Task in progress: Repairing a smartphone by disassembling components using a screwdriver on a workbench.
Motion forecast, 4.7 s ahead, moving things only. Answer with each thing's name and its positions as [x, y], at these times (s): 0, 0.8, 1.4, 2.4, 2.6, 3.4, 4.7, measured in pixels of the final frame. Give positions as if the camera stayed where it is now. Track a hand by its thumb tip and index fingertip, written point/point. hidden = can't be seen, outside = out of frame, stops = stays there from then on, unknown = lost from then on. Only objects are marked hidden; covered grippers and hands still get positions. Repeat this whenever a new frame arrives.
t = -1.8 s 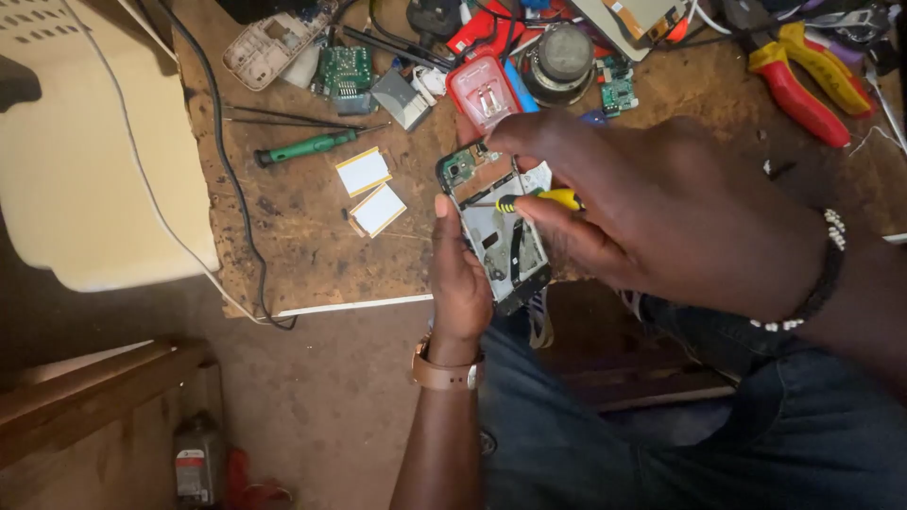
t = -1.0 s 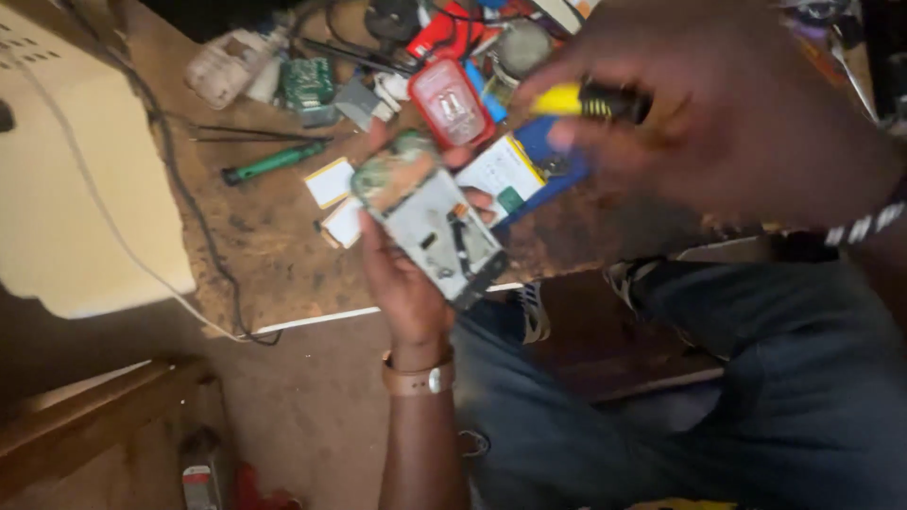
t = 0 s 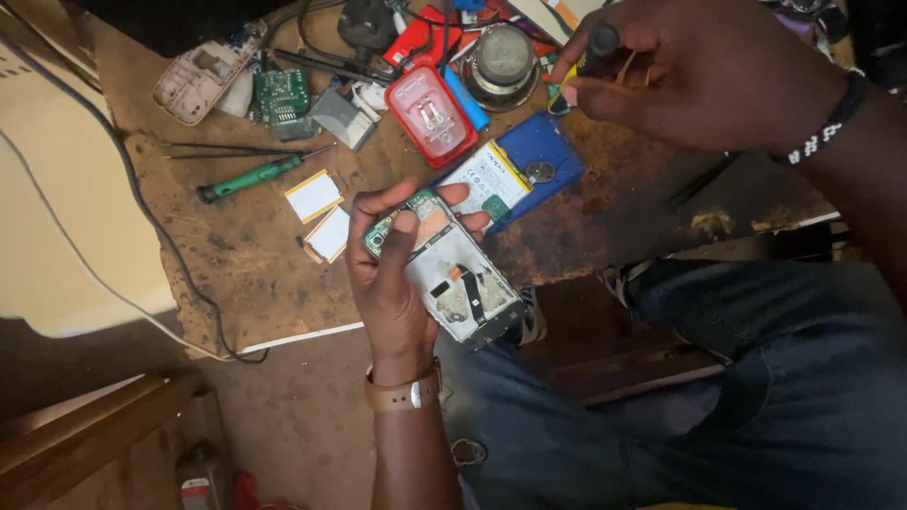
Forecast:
yellow and black screwdriver: [577, 71] [584, 70] [523, 178] [520, 196] [522, 196] [523, 197] hidden
left hand: [409, 216]/[411, 197] [426, 214]/[411, 191] [428, 210]/[423, 204] [431, 212]/[421, 212] [431, 210]/[421, 211] [434, 212]/[422, 207] [438, 207]/[431, 201]
right hand: [579, 102]/[562, 64] [587, 94]/[568, 64] [519, 201]/[484, 165] [528, 216]/[479, 202] [530, 215]/[480, 199] [532, 211]/[482, 202] [463, 239]/[438, 189]

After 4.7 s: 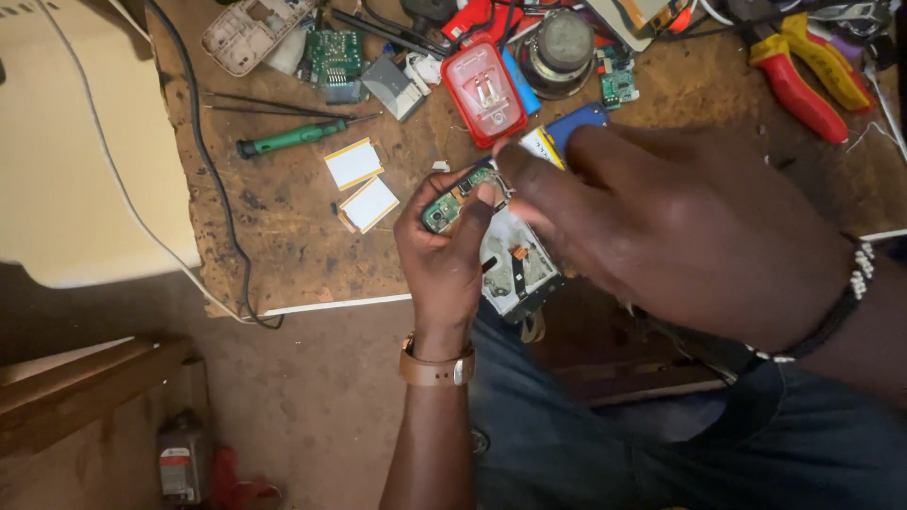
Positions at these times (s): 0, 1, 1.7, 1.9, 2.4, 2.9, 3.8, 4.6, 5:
yellow and black screwdriver: hidden hidden hidden hidden hidden [546, 171] [563, 159] [628, 87] [655, 58]
left hand: [487, 186]/[478, 181] [492, 185]/[486, 181] [488, 194]/[479, 180] [489, 185]/[480, 182] [484, 195]/[477, 179] [487, 184]/[475, 180] [489, 183]/[481, 185] [494, 186]/[484, 177] [454, 198]/[456, 186]
right hand: [528, 214]/[509, 161] [537, 208]/[500, 154] [574, 219]/[508, 181] [521, 201]/[525, 171] [550, 223]/[522, 207] [533, 182]/[535, 153] [553, 190]/[509, 136] [534, 195]/[523, 185] [645, 80]/[646, 46]

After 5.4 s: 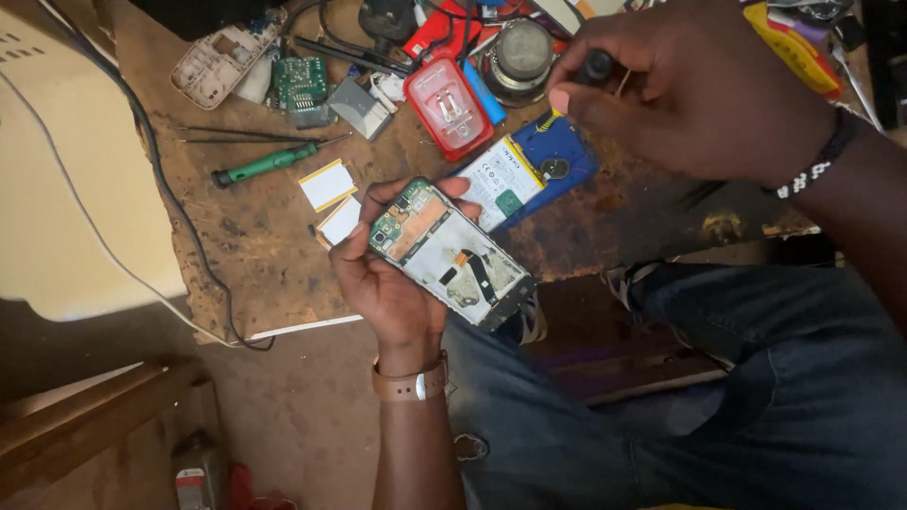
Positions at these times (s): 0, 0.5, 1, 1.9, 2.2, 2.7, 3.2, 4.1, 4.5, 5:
opened smartphone with exposed circuit board: [452, 255] [446, 253] [451, 252] [457, 265] [452, 283] [455, 273] [468, 268] stops
yellow and black screwdriver: [574, 91] [574, 97] [583, 89] [597, 141] [633, 123] [637, 130] [511, 189] [495, 208] [491, 212] [488, 219]
left hand: [364, 228]/[409, 197] [359, 224]/[403, 191] [363, 226]/[410, 191] [364, 216]/[411, 210] [411, 233]/[405, 227] [394, 232]/[416, 177] [375, 206]/[455, 173] [379, 215]/[444, 169] [377, 220]/[443, 168] [376, 223]/[443, 170]
right hand: [560, 108]/[559, 91] [564, 115]/[561, 84] [578, 98]/[583, 65] [574, 138]/[582, 129] [655, 97]/[639, 91] [657, 93]/[641, 99] [506, 196]/[495, 183] [483, 229]/[466, 201] [484, 231]/[459, 209] [481, 236]/[456, 214]

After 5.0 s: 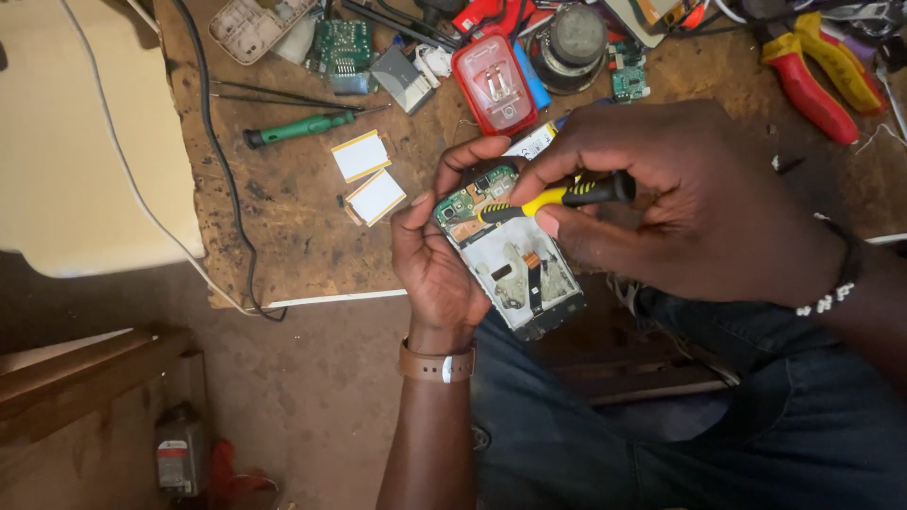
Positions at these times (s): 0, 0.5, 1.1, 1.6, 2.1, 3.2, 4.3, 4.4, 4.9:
opened smartphone with exposed circuit board: [510, 252] [522, 262] [521, 265] [523, 265] [524, 265] [519, 257] [507, 260] stops
yellow and black screwdriver: [550, 200] [558, 186] [562, 184] [563, 188] [561, 188] [563, 207] [549, 226] [547, 218] [551, 218]
left hand: [424, 197]/[497, 148] [439, 196]/[488, 120] [438, 183]/[498, 116] [435, 189]/[497, 120] [437, 189]/[501, 118] [437, 189]/[490, 114] [423, 187]/[449, 93] [424, 186]/[450, 97] [431, 192]/[458, 107]
right hand: [541, 216]/[515, 192] [546, 202]/[526, 181] [554, 198]/[536, 162] [552, 203]/[536, 178] [549, 201]/[533, 177] [550, 226]/[534, 196] [557, 237]/[500, 217] [532, 244]/[521, 191] [559, 245]/[499, 204]

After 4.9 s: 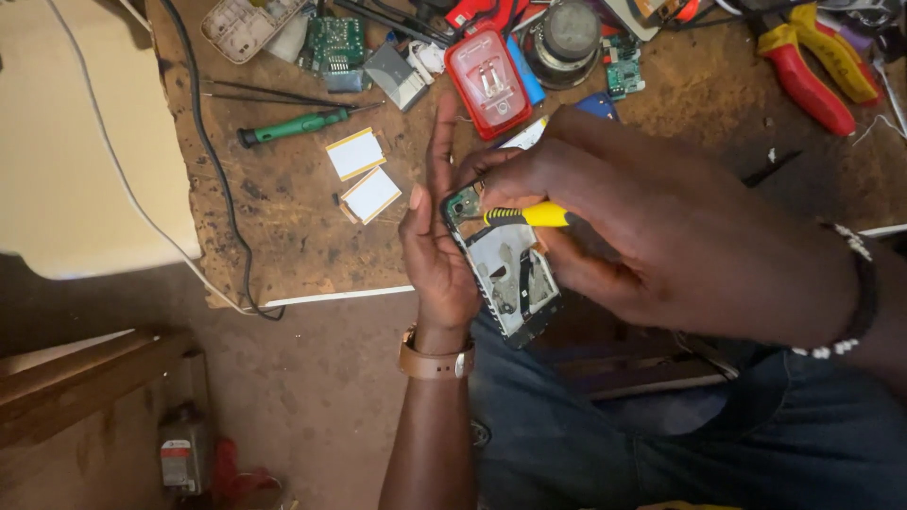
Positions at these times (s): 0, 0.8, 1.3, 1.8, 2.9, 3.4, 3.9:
opened smartphone with exposed circuit board: [502, 259] [498, 260] [502, 258] [501, 258] [504, 261] [481, 231] [490, 230]
yellow and black screwdriver: [541, 214] [536, 217] [540, 214] [540, 212] [533, 216] [613, 123] [690, 25]
left hand: [423, 189]/[450, 103] [421, 185]/[445, 103] [422, 197]/[452, 159] [420, 191]/[451, 143] [436, 185]/[455, 95] [372, 182]/[429, 98] [382, 179]/[464, 132]
right hand: [550, 240]/[489, 200] [520, 242]/[490, 175] [514, 235]/[483, 170] [525, 247]/[481, 175] [553, 229]/[490, 200] [603, 148]/[570, 102] [677, 46]/[675, 54]

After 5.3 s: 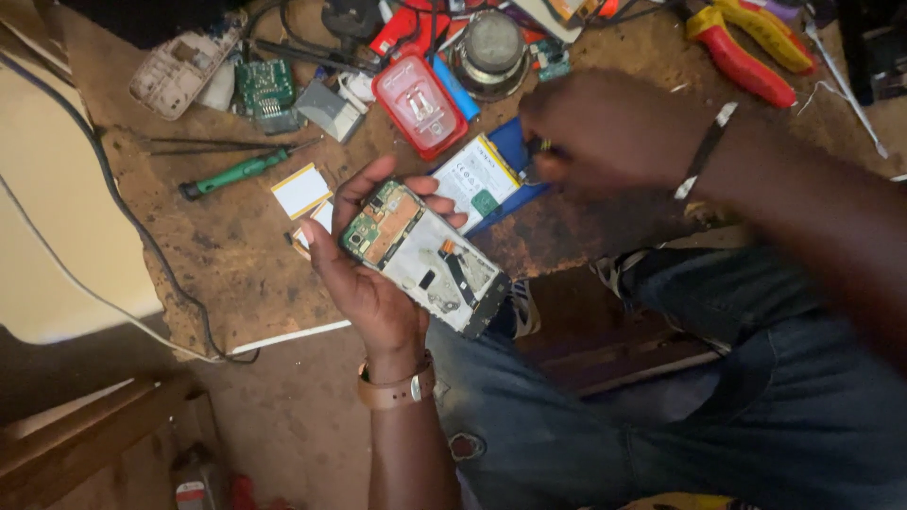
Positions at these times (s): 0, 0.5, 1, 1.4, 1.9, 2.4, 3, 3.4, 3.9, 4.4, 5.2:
yellow and black screwdriver: [540, 146] [543, 103] [558, 51] [544, 62] [544, 77] [541, 82] [558, 78] [512, 136] [491, 144] stops
left hand: [309, 229]/[389, 168] [309, 227]/[390, 168] [309, 227]/[390, 168] [309, 226]/[391, 167] [310, 224]/[393, 167] [310, 225]/[394, 166] [317, 216]/[418, 166] [326, 215]/[422, 178] stops
right hand: [544, 166]/[542, 141] [540, 125]/[541, 98] [568, 31]/[578, 36] [535, 75]/[543, 53] [533, 85]/[570, 86] [529, 86]/[562, 90] [552, 44]/[578, 56] [514, 117]/[490, 120] [490, 131]/[556, 170] [492, 133]/[530, 154] [486, 141]/[559, 166]

